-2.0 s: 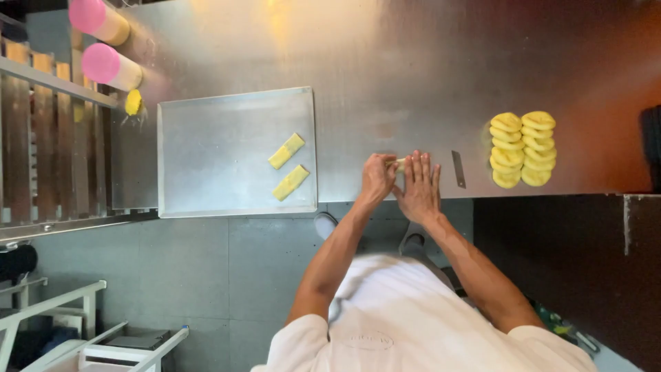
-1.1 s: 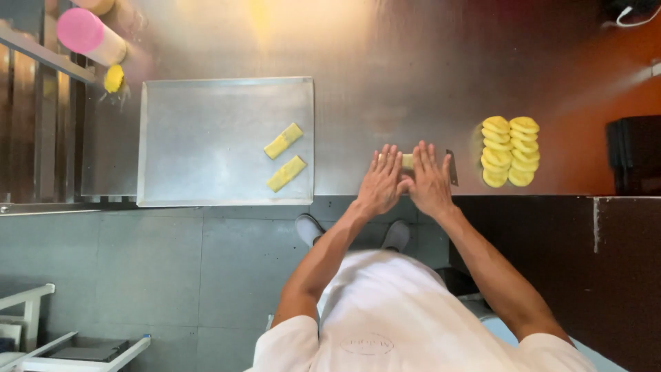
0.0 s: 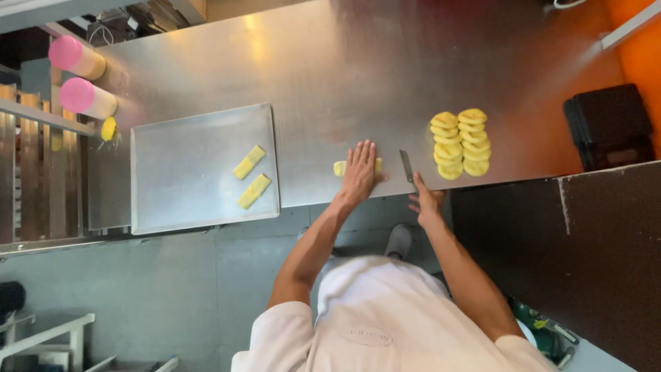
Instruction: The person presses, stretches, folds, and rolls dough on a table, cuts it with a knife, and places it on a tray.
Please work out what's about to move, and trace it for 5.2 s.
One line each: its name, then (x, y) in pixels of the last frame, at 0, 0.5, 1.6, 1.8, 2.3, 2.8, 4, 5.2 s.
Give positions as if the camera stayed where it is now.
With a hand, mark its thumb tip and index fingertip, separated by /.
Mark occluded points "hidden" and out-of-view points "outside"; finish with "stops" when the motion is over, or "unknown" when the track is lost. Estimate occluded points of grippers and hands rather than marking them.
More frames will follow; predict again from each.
yellow dough piece: (357, 166) (355, 162) (354, 164) (346, 160) (334, 164) (339, 164) (301, 164) (337, 184)
flat metal knife blade: (407, 166) (408, 191) (403, 181) (404, 171) stops
left hand: (388, 178)/(375, 146) (375, 165)/(364, 136) (372, 165)/(371, 161) (352, 162)/(351, 152) (329, 164)/(331, 159) (335, 165)/(335, 160) (231, 163)/(227, 152) (326, 187)/(326, 185)
right hand: (414, 171)/(429, 186) (411, 199)/(411, 201) (399, 189)/(405, 175) (408, 183)/(422, 169) (359, 179)/(369, 163) (349, 191)/(344, 175) (285, 135)/(290, 120) (351, 186)/(343, 182)

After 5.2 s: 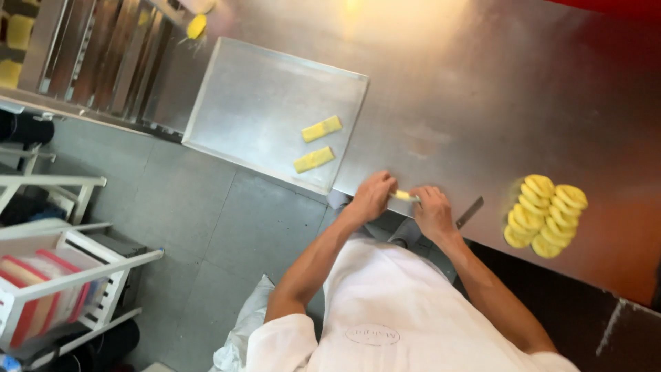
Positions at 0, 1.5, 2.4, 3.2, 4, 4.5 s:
yellow dough piece: (404, 195) (323, 87) (326, 86) (326, 86) (339, 94) (334, 102)
left hand: (392, 192)/(393, 191) (338, 111)/(329, 87) (325, 129)/(315, 106) (379, 136)/(381, 104) (362, 107)/(348, 81) (331, 148)/(320, 119)
right hand: (415, 203)/(411, 196) (324, 99)/(323, 75) (362, 132)/(364, 117) (423, 188)/(434, 179) (472, 207)/(475, 199) (366, 171)/(366, 167)

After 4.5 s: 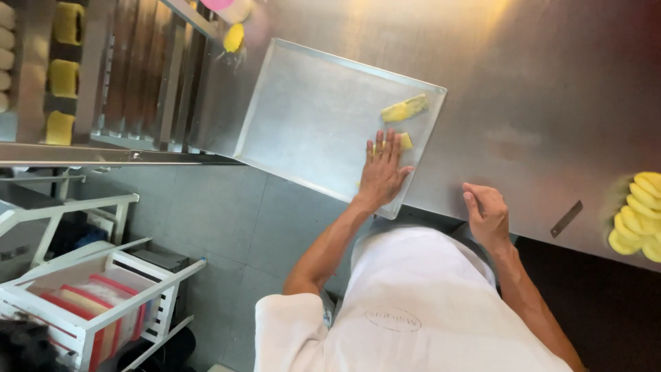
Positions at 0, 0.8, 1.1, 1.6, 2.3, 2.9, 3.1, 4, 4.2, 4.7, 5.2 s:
yellow dough piece: (650, 183) (622, 183) (657, 190) (512, 193) (504, 181) (512, 181) (514, 193) (512, 173) (509, 182) (505, 188) (510, 194)
left hand: (413, 167)/(399, 137) (643, 180)/(651, 169) (658, 190)/outside (512, 191)/(519, 179) (491, 198)/(490, 179) (499, 210)/(504, 204) (487, 242)/(506, 215) (556, 142)/(550, 110) (522, 153)/(518, 147) (494, 209)/(503, 205) (503, 212)/(501, 212)
right hand: (465, 193)/(463, 187) (588, 246)/(606, 229) (596, 246)/(612, 231) (528, 194)/(530, 193) (484, 139)/(495, 115) (507, 213)/(510, 203) (492, 242)/(514, 216) (468, 224)/(495, 194) (473, 239)/(498, 208) (510, 150)/(530, 124) (531, 208)/(527, 202)

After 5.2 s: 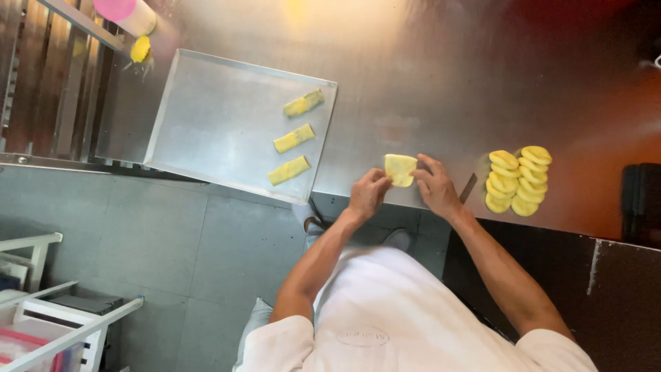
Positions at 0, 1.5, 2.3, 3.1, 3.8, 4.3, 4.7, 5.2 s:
yellow dough piece: (400, 169) (399, 182) (436, 161) (425, 154) (415, 163) (392, 155) (398, 159) (411, 159)
left hand: (392, 184)/(391, 185) (391, 194)/(395, 175) (432, 165)/(434, 152) (415, 155)/(417, 142) (401, 160)/(400, 154) (381, 155)/(383, 144) (383, 169)/(383, 148) (422, 195)/(414, 157)
right hand: (419, 180)/(413, 175) (402, 192)/(401, 174) (444, 167)/(446, 152) (437, 160)/(440, 148) (396, 181)/(416, 158) (392, 169)/(406, 144) (377, 180)/(385, 150) (399, 186)/(415, 157)

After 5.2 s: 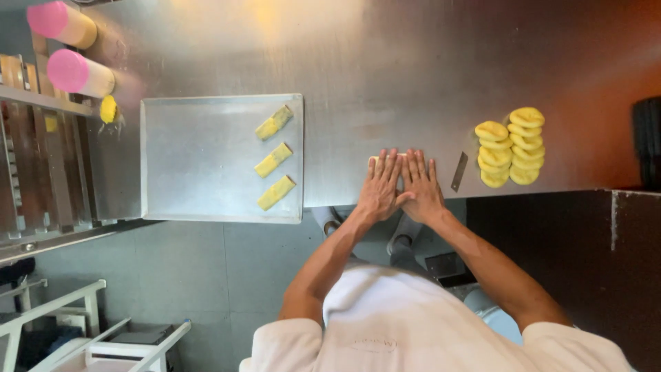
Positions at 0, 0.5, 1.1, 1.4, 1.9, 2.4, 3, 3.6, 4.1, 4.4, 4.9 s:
yellow dough piece: (398, 161) (391, 166) (398, 166) (396, 162) (394, 166) (395, 160) (397, 171) (374, 167) (373, 170) (368, 165) (336, 161)
flat metal knife blade: (459, 172) (459, 172) (462, 190) (430, 184) (417, 180) (393, 167) (440, 183) (445, 181) stops
left hand: (417, 197)/(400, 158) (430, 191)/(419, 158) (444, 190)/(428, 155) (404, 191)/(396, 158) (379, 163)/(379, 141) (385, 167)/(387, 159) (397, 173)/(403, 155) (367, 168)/(366, 162) (374, 164)/(375, 161) (365, 158)/(357, 135) (298, 168)/(292, 153)
right hand: (392, 191)/(402, 159) (464, 191)/(476, 204) (464, 200)/(459, 206) (425, 195)/(426, 196) (415, 198)/(419, 190) (394, 177)/(394, 176) (445, 201)/(462, 188) (406, 207)/(410, 192) (368, 202)/(368, 178) (359, 125)/(360, 111) (319, 127)/(326, 101)

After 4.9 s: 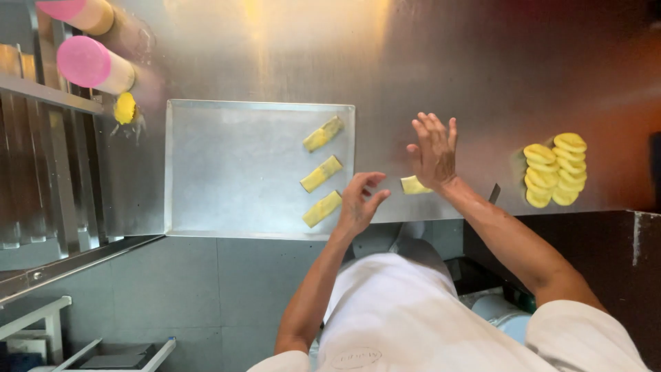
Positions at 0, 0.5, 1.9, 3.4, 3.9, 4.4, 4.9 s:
yellow dough piece: (421, 184) (432, 188) (285, 212) (291, 213) stops
yellow dough disc: (539, 154) (539, 154) (539, 154) (543, 161) (518, 167) (469, 187) (482, 180)
left hand: (390, 192)/(383, 176) (435, 190)/(438, 170) (269, 228)/(263, 224) (542, 150)/(548, 138) (512, 167)/(506, 159) (468, 185)/(474, 179) (489, 178)/(485, 169)
right hand: (409, 149)/(414, 121) (444, 163)/(438, 153) (288, 210)/(287, 202) (511, 227)/(521, 208) (517, 224)/(524, 207) outside outside

